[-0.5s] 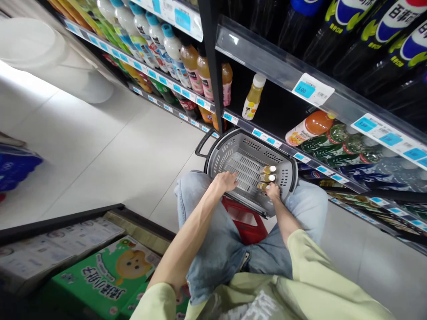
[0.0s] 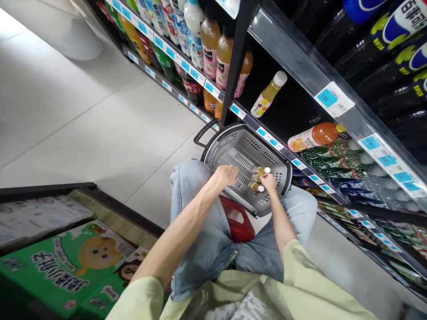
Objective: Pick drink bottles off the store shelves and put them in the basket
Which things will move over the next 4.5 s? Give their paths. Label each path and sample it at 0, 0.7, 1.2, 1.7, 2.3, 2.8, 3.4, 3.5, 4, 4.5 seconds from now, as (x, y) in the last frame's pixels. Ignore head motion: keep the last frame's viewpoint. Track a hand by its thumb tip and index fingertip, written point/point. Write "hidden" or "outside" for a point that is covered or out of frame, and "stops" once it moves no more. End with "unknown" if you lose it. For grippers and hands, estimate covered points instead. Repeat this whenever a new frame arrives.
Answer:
green-label bottle with white cap: hidden hidden hidden (333, 151) (328, 158) (316, 184) (266, 211) (266, 212) (268, 213) (268, 217)
right hand: (261, 176)/(261, 177) (309, 137)/(328, 126) (303, 146)/(318, 133) (339, 144)/(348, 141) (323, 147)/(326, 148) (338, 194)/(330, 195) (298, 206)/(292, 202) stops

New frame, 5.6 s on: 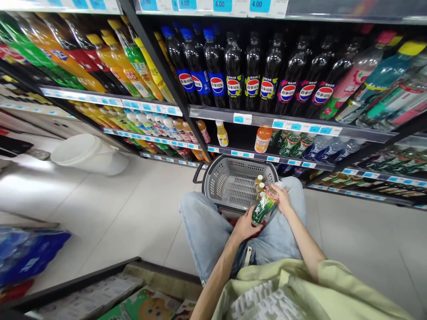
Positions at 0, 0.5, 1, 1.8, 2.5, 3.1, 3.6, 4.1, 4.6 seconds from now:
left hand: (260, 227)/(256, 206) (249, 209)/(254, 208) (237, 206)/(237, 204) unknown
right hand: (270, 184)/(271, 186) (273, 185)/(274, 189) (270, 188)/(276, 191) (260, 204)/(260, 200) (258, 207)/(258, 203) (256, 202)/(255, 201) (289, 146)/(297, 137) unknown

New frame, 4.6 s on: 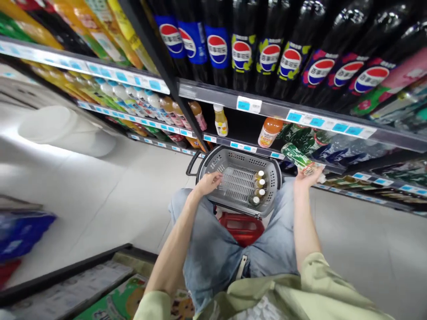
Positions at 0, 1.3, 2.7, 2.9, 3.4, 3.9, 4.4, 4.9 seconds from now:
green-label bottle with white cap: (302, 161) (297, 170) (262, 211) (259, 208) (260, 209) (262, 211) (262, 211) (251, 206)
left hand: (220, 179)/(224, 177) (270, 130)/(264, 118) (260, 238)/(252, 211) (257, 230)/(247, 210) (255, 228)/(249, 215) (247, 219)/(253, 226) (258, 232)/(250, 215) (226, 208)/(236, 214)
right hand: (322, 164)/(316, 162) (318, 167)/(313, 168) (270, 187)/(271, 190) (268, 186)/(270, 188) (271, 186)/(272, 187) (271, 187)/(273, 187) (271, 187)/(273, 187) (264, 193)/(267, 194)

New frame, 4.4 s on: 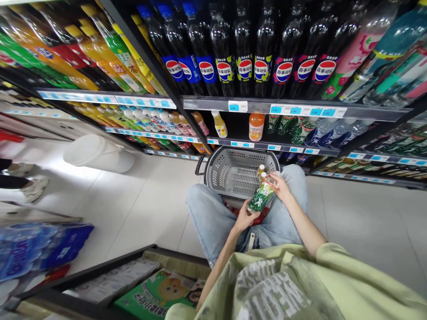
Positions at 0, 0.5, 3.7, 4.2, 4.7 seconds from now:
green-label bottle with white cap: (263, 196) (253, 192) (249, 190) stops
left hand: (260, 212)/(254, 201) (232, 197)/(241, 202) (260, 212)/(254, 200) (255, 209)/(244, 195) (258, 208)/(252, 197)

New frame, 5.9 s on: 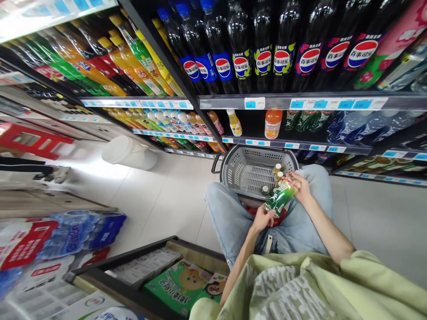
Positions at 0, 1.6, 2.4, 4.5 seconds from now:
green-label bottle with white cap: (282, 195) (276, 177) (256, 185) (255, 187)
left hand: (275, 209)/(275, 210) (284, 214)/(281, 212) (284, 220)/(284, 219) unknown
right hand: (289, 173)/(291, 174) (283, 172)/(291, 172) (258, 186)/(257, 184) (291, 112)/(302, 108)

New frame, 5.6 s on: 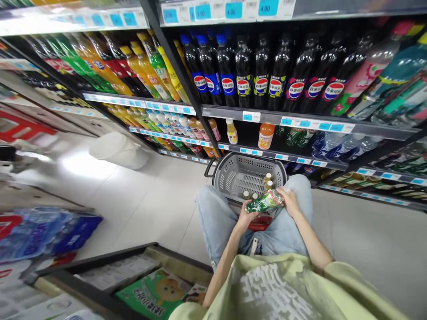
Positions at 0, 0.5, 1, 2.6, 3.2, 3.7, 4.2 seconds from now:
left hand: (259, 212)/(252, 201) (249, 213)/(243, 200) (244, 210)/(244, 201) (250, 202)/(252, 206) (262, 217)/(251, 199) (251, 203)/(256, 213) (249, 202)/(259, 214)

